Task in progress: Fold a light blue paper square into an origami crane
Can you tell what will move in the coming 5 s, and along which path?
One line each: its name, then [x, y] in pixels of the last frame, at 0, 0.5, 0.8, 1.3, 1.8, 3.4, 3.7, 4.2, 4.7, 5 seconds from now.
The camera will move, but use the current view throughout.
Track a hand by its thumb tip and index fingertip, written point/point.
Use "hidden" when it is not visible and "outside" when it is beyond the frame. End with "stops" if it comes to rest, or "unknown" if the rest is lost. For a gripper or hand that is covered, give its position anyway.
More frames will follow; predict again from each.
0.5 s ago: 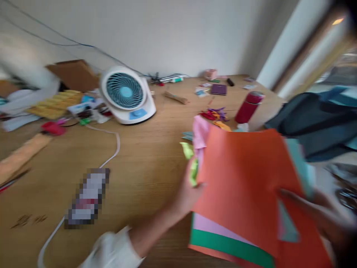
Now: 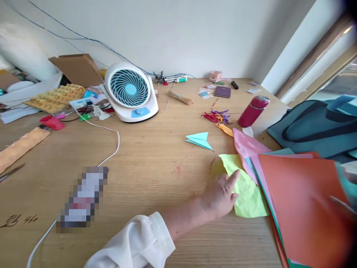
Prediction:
folded light blue origami paper: [200, 140] [200, 140] [207, 137] [195, 138] [195, 138] [195, 138] [194, 132] [188, 144] [190, 159] [197, 167]
stack of colored paper sheets: [270, 201] [283, 200] [283, 193] [289, 190] [295, 185] [299, 194] stops
crumpled lime green paper: [247, 190] [224, 168] [217, 161] [217, 161] [217, 161] [217, 161] [217, 161] [215, 146] [217, 152] [217, 152]
crumpled pink paper: [221, 138] [235, 138] stops
white-handled scissors: hidden hidden hidden hidden hidden [276, 190] [268, 187] stops
large light blue paper sheet: hidden hidden hidden hidden hidden [268, 197] [240, 171] [249, 178] stops
left hand: [237, 197]/[239, 172] [210, 162]/[212, 150] [200, 139]/[203, 128] [184, 136]/[186, 133] [239, 177]/[244, 179] [273, 181]/[276, 183] [211, 145]/[217, 140] [181, 150]/[187, 147] [177, 167]/[183, 168] [186, 178]/[190, 179]

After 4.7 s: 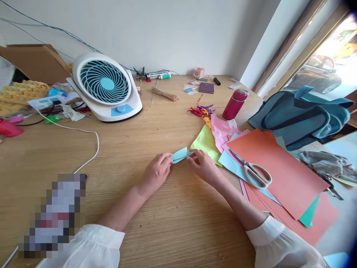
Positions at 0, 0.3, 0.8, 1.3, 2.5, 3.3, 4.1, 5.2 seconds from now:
folded light blue origami paper: [180, 155] [188, 162] [186, 175] [187, 170] [186, 174] [186, 182] [186, 186] [175, 171]
left hand: [168, 163]/[173, 164] [177, 173]/[181, 174] [184, 173]/[181, 175] [175, 162]/[181, 161] [180, 177]/[189, 168] [181, 175]/[182, 167] [181, 176]/[179, 168] [173, 166]/[171, 166]
right hand: [186, 157]/[187, 154] [193, 164]/[188, 161] [192, 172]/[192, 165] [193, 173]/[194, 179] [197, 169]/[190, 169] [194, 174]/[191, 172] [193, 182]/[186, 178] [202, 175]/[196, 165]

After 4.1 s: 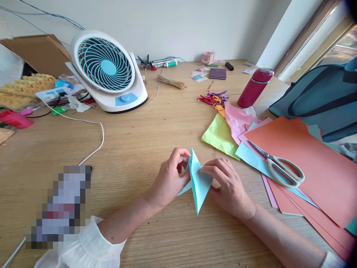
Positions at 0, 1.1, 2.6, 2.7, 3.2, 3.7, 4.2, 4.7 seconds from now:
folded light blue origami paper: [197, 181] [185, 164] [186, 197] [187, 197] [186, 193] [187, 194] [188, 196] [191, 199]
left hand: [193, 170]/[191, 160] [184, 157]/[181, 158] [189, 185]/[192, 187] [186, 182]/[190, 183] [185, 186]/[187, 191] [184, 185]/[184, 191] [187, 184]/[189, 190] [189, 185]/[191, 187]
right hand: [208, 177]/[200, 173] [219, 169]/[211, 157] [207, 195]/[196, 196] [207, 197]/[197, 199] [207, 195]/[195, 194] [204, 198]/[198, 194] [206, 204]/[202, 206] [202, 209]/[202, 215]

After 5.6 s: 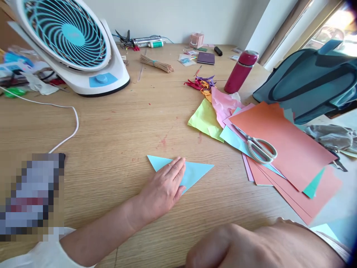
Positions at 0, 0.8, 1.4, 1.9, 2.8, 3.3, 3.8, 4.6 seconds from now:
folded light blue origami paper: [189, 170] [190, 170] [181, 165] [171, 168] [175, 163] [176, 164] [176, 159] [180, 166]
large light blue paper sheet: [238, 141] [238, 141] [238, 141] [238, 141] [231, 135] [246, 126] [237, 137] [237, 137]
left hand: [184, 186]/[187, 166] [183, 185]/[192, 164] [187, 185]/[192, 164] [180, 182]/[174, 156] [180, 180]/[179, 156] [179, 178]/[178, 156] [179, 172]/[178, 153] [168, 167]/[177, 161]

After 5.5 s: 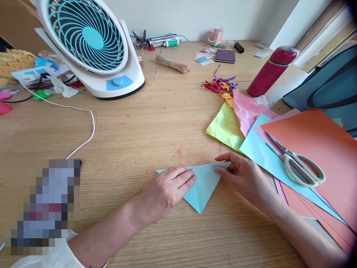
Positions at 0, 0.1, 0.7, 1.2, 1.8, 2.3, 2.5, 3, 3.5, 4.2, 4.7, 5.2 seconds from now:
folded light blue origami paper: [200, 185] [201, 184] [200, 185] [200, 186] [197, 188] [196, 189] [196, 188] [195, 190] stops
left hand: [184, 186]/[197, 179] [184, 187]/[196, 180] [179, 176]/[194, 171] [183, 177]/[192, 175] [182, 178]/[190, 173] [182, 178]/[190, 173] [182, 177]/[191, 171] [182, 176]/[191, 172] [182, 177]/[191, 173] [185, 177]/[193, 172] stops
right hand: [216, 167]/[217, 163] [217, 167]/[220, 170] [215, 170]/[214, 167] [209, 177]/[206, 167] [213, 183]/[198, 179] [209, 187]/[198, 186] [210, 187]/[200, 187] [212, 191]/[200, 188] [212, 195]/[200, 191] stops

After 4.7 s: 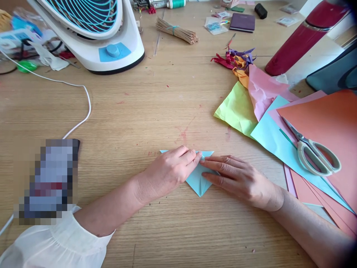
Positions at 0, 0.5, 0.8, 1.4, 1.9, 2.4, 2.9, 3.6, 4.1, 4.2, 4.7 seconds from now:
left hand: [190, 162]/[201, 155] [191, 162]/[201, 155] [190, 162]/[200, 155] [189, 165]/[199, 156] [187, 170]/[198, 161] [188, 178]/[198, 166] [191, 179]/[203, 164] [189, 180]/[202, 162] [189, 180]/[201, 163] [189, 180]/[201, 163] [189, 180]/[206, 164]
right hand: [217, 181]/[204, 178] [218, 182]/[204, 178] [217, 183]/[204, 177] [215, 182]/[203, 178] [214, 190]/[201, 183] [216, 195]/[202, 188] [216, 195]/[203, 189] [220, 176]/[205, 166] [225, 180]/[208, 169] [226, 182]/[209, 170] [233, 192]/[217, 179]

